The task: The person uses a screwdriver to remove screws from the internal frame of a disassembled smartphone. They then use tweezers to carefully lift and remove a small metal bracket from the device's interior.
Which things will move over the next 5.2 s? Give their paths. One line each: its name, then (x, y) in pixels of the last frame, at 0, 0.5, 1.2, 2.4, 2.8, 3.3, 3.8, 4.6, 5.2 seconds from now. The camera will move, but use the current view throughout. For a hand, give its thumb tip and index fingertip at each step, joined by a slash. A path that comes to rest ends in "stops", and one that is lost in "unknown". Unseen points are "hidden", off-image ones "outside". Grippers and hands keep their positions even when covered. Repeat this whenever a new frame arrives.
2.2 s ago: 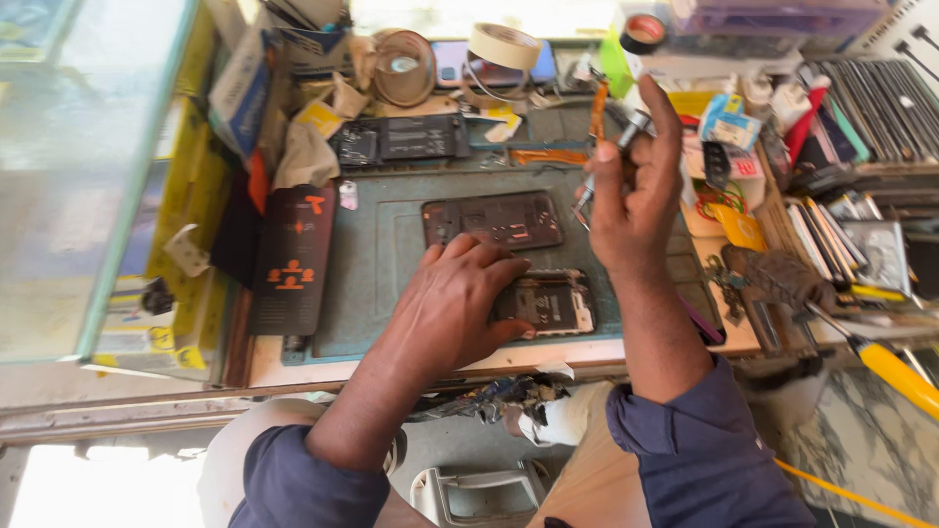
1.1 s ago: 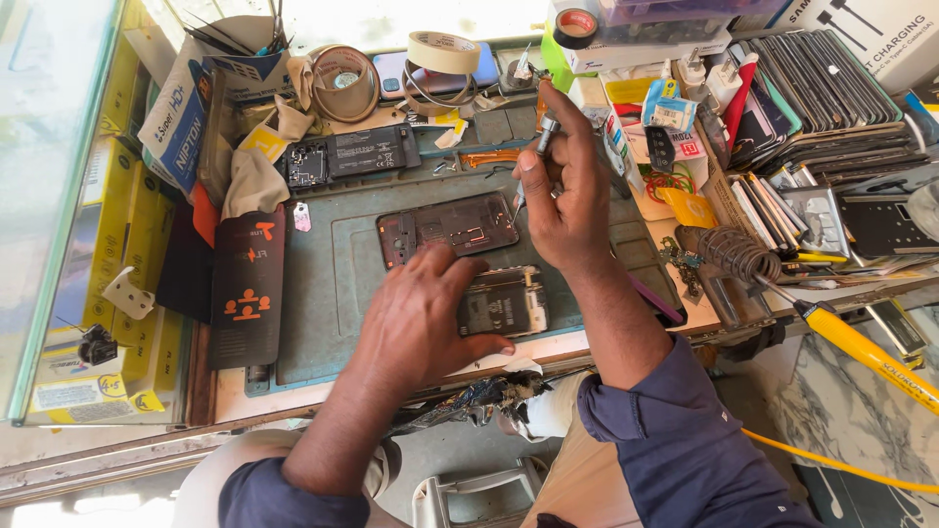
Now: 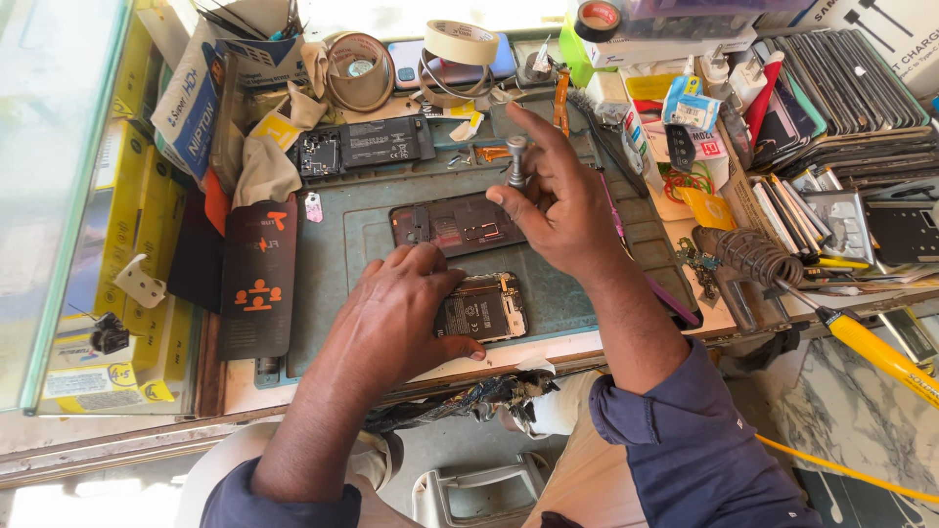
silver precision screwdriver: (516, 164) (601, 239) (612, 240) stops
thin metal pry tool with dark handle: hidden (563, 232) (563, 232) (579, 280) (579, 296) (566, 294) (564, 292) (559, 286) (568, 275)
left hand: (476, 360)/(460, 284) (474, 357)/(457, 287) (474, 365)/(459, 295) (473, 359)/(453, 295) (473, 359)/(471, 283) (478, 358)/(481, 284) (477, 358)/(483, 289) (481, 355)/(480, 286) (463, 291)/(461, 271)
right hand: (491, 194)/(519, 106) (579, 243)/(597, 220) (623, 259)/(642, 257) (595, 301)/(592, 279) (592, 302)/(590, 285) (591, 302)/(578, 286) (598, 302)/(576, 283) (594, 297)/(563, 278) (584, 279)/(567, 264)

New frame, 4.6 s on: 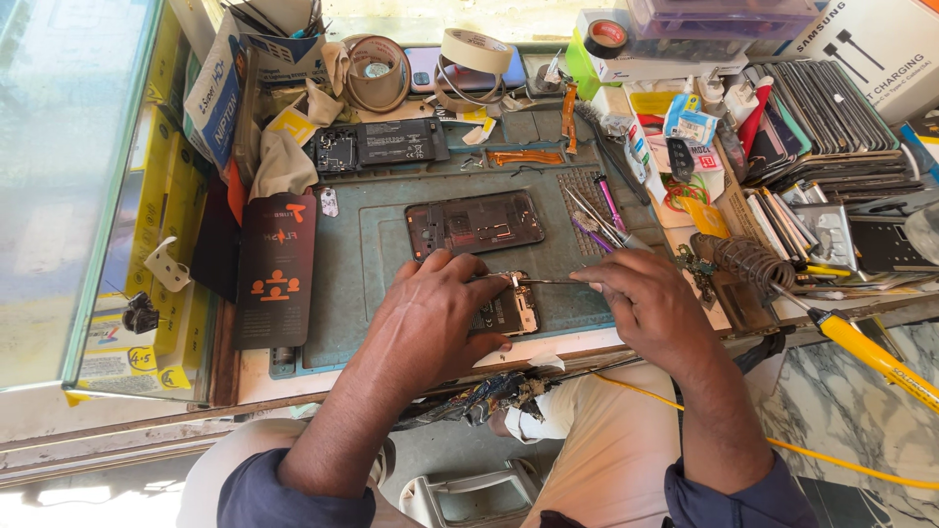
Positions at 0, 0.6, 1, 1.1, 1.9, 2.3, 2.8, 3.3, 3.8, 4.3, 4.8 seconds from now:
thin metal pry tool with dark handle: (575, 282) (584, 271) (577, 270) (576, 269) (589, 277) (620, 266) (598, 266) (591, 270) (595, 264) (611, 256) (611, 256)
silver tweezers: (590, 211) (590, 211) (590, 211) (590, 211) (590, 211) (590, 211) (590, 211) (590, 211) (590, 211) (590, 211) (604, 188)
small dark phone bracket: (497, 276) (488, 271) (466, 246) stops
purple toothbrush: (607, 248) (607, 248) (607, 248) (607, 248) (607, 248) (639, 268) (617, 260) (623, 254) (634, 260) stops
left hand: (502, 346)/(502, 279) (488, 282)/(486, 264) (468, 259)/(468, 252) (465, 254)/(470, 254) (470, 252)/(476, 255) (466, 257)/(470, 241) stops
right hand: (607, 293)/(579, 274) (599, 275)/(584, 260) (592, 276)/(582, 260) (591, 274)/(584, 259) (588, 280)/(591, 268) (648, 251)/(648, 226) (605, 275)/(612, 262) (625, 258)/(630, 239) (606, 284)/(607, 274) (617, 233)/(616, 222) (582, 201)/(593, 197)

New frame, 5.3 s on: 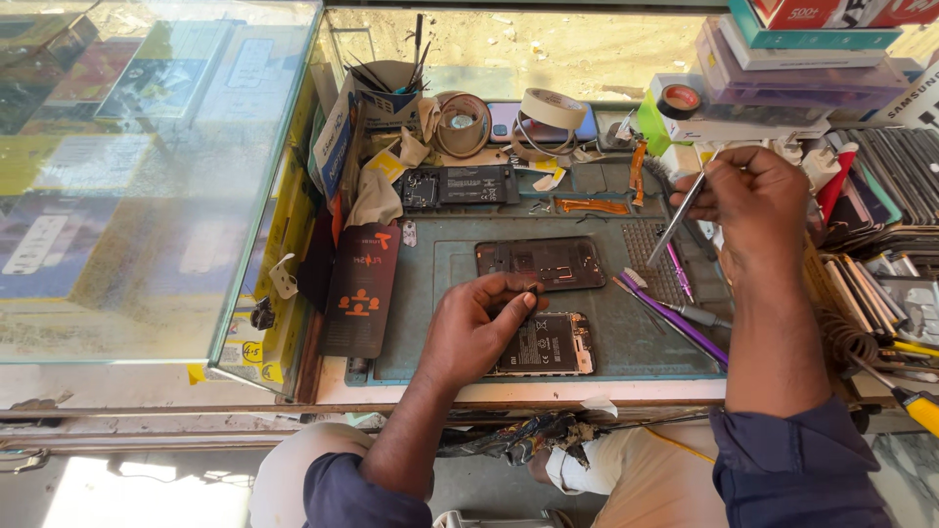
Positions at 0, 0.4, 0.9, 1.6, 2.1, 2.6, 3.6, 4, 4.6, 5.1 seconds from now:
silver tweezers: (676, 219) (649, 208) (647, 187) (686, 223) (593, 315) (583, 323) stops
small dark phone bracket: (531, 293) (525, 280) (538, 251) (517, 288) (518, 276) (518, 282) stops
left hand: (530, 299)/(537, 291) (525, 282)/(535, 273) (538, 256)/(542, 255) (515, 291)/(527, 285) (518, 286)/(530, 270) (520, 290)/(532, 282) stops
right hand: (709, 164)/(706, 166) (653, 160)/(657, 155) (676, 141)/(665, 137) (647, 210)/(634, 189) (555, 293)/(555, 272) (545, 305)/(547, 286) (542, 305)/(544, 286) (548, 304)/(552, 287) stops

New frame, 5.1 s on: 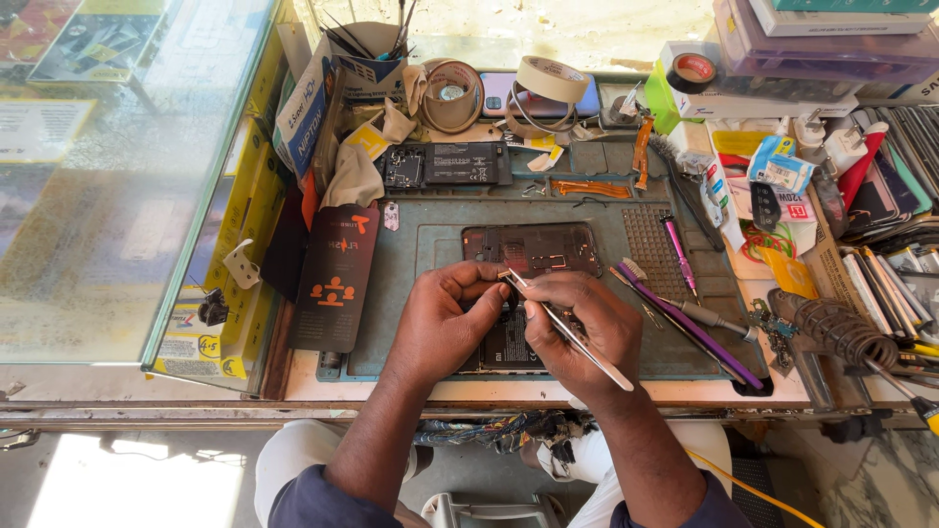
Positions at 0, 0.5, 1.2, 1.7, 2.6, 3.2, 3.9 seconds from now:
silver tweezers: (569, 330) (578, 327) (580, 330) (586, 329) (580, 332) (585, 330) (665, 297)
right hand: (527, 304)/(532, 290) (534, 302)/(535, 290) (536, 306)/(539, 294) (542, 303)/(548, 293) (537, 304)/(542, 296) (542, 301)/(548, 296) (718, 297)/(645, 270)

